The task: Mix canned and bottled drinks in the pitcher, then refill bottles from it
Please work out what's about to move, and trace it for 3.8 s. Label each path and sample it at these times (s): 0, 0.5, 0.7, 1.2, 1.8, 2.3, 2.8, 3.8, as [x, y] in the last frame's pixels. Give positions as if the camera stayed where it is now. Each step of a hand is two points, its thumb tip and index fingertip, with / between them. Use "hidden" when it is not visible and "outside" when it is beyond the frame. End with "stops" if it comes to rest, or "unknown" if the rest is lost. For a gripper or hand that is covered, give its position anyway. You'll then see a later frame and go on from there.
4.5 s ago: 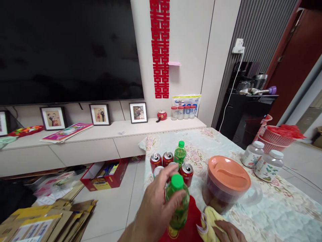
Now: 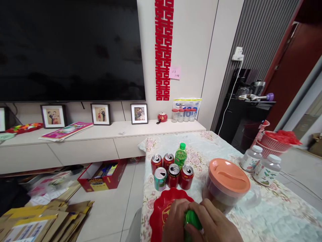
green plastic bottle: [190, 229] [181, 218] [181, 218] [181, 217] [180, 213] [184, 199] [186, 191] [183, 199]
yellow towel: hidden [213, 227] [213, 227] [213, 227] outside outside outside outside
left hand: [189, 219]/[195, 212] [184, 225]/[184, 201] [183, 227]/[183, 200] [182, 224]/[183, 199] [184, 222]/[184, 198] [189, 207]/[187, 187] [191, 200]/[188, 185] [189, 207]/[185, 188]

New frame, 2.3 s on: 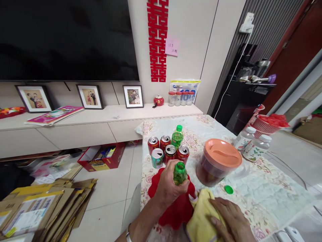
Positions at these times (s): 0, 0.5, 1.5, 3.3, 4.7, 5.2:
yellow towel: [206, 218] [213, 216] [219, 218] [203, 230] stops
clear pitcher with orange lid: [218, 162] [218, 162] [218, 162] [219, 162] hidden [213, 177]
right hand: [211, 217]/[210, 203] [189, 218]/[186, 214] [203, 216]/[201, 205] [246, 169]/[240, 168] unknown

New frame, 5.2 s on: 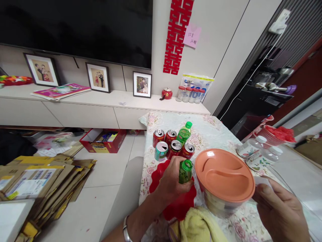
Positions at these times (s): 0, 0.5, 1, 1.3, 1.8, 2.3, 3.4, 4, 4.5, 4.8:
clear pitcher with orange lid: [224, 182] [225, 180] [224, 178] [225, 177] [225, 176] [224, 174] hidden hidden hidden hidden
right hand: [257, 183]/[250, 184] [256, 181]/[255, 186] [255, 179]/[257, 183] [253, 178]/[257, 181] [252, 176]/[264, 190] [251, 172]/[262, 183] unknown

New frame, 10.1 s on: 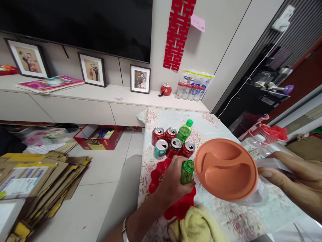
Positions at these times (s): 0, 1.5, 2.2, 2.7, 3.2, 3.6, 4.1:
right hand: [260, 169]/[256, 160] [262, 170]/[258, 164] [259, 167]/[261, 172] [255, 167]/[259, 168] [256, 167]/[259, 167] [256, 167]/[256, 165] [257, 167]/[255, 160]

